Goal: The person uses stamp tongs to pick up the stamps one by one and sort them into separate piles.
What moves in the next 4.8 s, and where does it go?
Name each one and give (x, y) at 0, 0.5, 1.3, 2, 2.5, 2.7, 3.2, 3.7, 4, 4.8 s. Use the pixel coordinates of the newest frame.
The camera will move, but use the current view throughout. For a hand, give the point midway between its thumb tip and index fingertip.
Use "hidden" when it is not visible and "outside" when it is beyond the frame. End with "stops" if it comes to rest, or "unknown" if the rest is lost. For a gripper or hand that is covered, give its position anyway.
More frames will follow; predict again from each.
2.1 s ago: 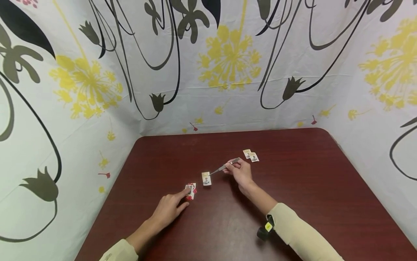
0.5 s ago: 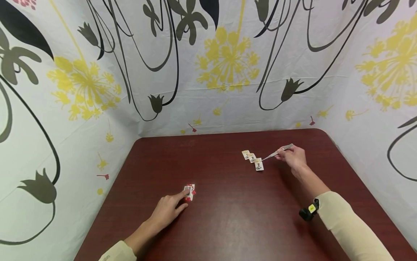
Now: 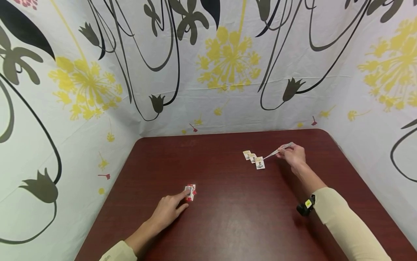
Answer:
metal stamp tongs: (278, 151) (278, 150) (276, 147) (280, 146) (257, 151) (250, 154) (236, 162) (224, 171) (217, 175) (209, 177)
right hand: (284, 148) (284, 148) (281, 145) (286, 144) (263, 148) (256, 152) (242, 160) (230, 167) (222, 171) (214, 175)

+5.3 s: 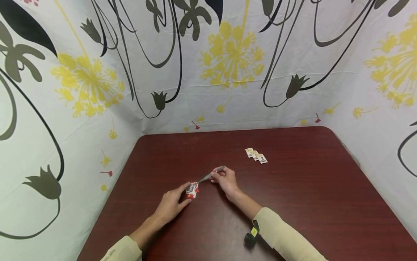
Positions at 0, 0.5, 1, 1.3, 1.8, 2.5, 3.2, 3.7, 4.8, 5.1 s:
metal stamp tongs: (211, 175) (211, 175) (210, 175) (211, 174) (212, 174) (216, 172) (218, 169) (218, 169) (224, 164) (232, 162)
grey stamp with white border: (192, 188) (192, 188) (192, 188) (192, 188) (193, 186) (197, 182) (199, 181) (199, 181) (205, 175) (212, 174)
left hand: (194, 192) (195, 192) (195, 192) (194, 190) (196, 186) (199, 185) stops
right hand: (215, 172) (215, 173) (215, 173) (216, 172) (217, 171) (222, 168) (223, 167) (223, 167) (229, 163) (237, 160)

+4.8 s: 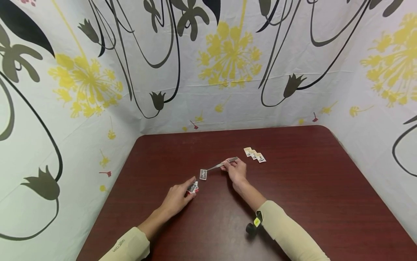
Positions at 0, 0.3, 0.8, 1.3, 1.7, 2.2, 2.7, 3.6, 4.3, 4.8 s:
metal stamp tongs: (222, 164) (230, 162) (251, 162) (269, 168) (277, 172) (278, 173) (276, 171) (274, 166) (242, 166) (222, 168)
grey stamp with white border: (203, 174) (211, 173) (230, 174) (248, 182) (256, 186) stops
right hand: (228, 162) (236, 160) (256, 160) (274, 165) (282, 169) (283, 169) (281, 168) (280, 163) (248, 162) (227, 165)

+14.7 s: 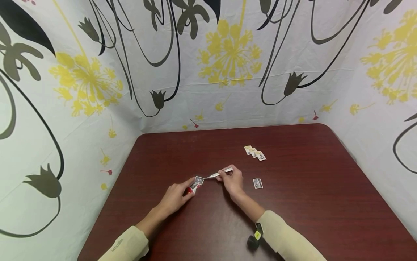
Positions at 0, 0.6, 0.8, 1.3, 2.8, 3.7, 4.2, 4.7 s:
metal stamp tongs: (219, 173) (218, 177) (216, 179) (216, 174) (225, 170) (280, 177) (286, 178) (286, 179)
grey stamp with white border: (199, 181) (198, 183) (197, 184) (198, 184) (207, 179) (255, 184) (263, 187) (263, 186)
right hand: (223, 171) (222, 175) (221, 176) (220, 173) (231, 168) (286, 174) (293, 176) (293, 176)

